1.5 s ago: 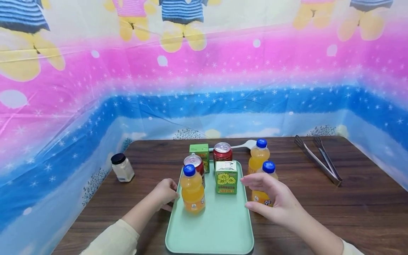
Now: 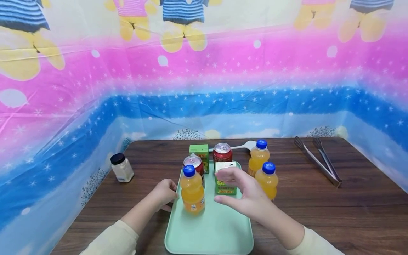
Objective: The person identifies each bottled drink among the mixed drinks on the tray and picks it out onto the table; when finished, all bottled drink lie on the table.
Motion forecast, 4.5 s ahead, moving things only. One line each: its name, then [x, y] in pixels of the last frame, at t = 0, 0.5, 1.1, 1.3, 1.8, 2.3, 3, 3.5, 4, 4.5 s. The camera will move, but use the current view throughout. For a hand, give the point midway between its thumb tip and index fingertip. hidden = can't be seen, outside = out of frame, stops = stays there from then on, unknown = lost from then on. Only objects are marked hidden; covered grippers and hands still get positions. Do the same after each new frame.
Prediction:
right hand: [212, 181] [204, 179] [198, 174] [197, 174] [193, 173] [189, 174] [185, 178] stops

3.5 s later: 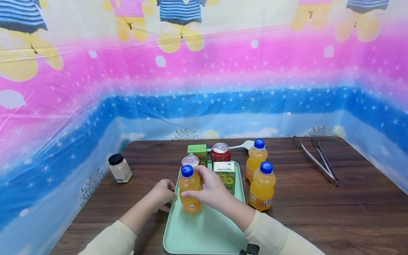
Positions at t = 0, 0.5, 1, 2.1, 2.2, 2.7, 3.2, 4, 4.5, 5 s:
orange drink bottle with blue cap: [191, 191] [191, 191] [191, 191] [193, 192] [194, 192] [199, 196] [205, 199] [209, 204] [211, 205] [215, 206]
right hand: [183, 178] [183, 178] [184, 177] [186, 177] [187, 178] [191, 181] [196, 184] [201, 187] [204, 188] [207, 190]

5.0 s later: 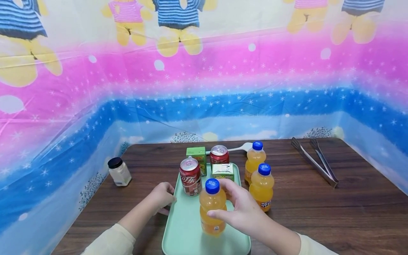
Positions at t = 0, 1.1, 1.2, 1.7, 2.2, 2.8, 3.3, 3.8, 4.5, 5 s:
orange drink bottle with blue cap: [213, 208] [221, 210] [223, 210] [228, 211] [234, 211] [241, 212] [249, 212] [258, 212] [264, 213] [267, 216]
right hand: [205, 192] [213, 193] [214, 193] [220, 194] [226, 195] [234, 195] [241, 194] [250, 194] [256, 194] [257, 197]

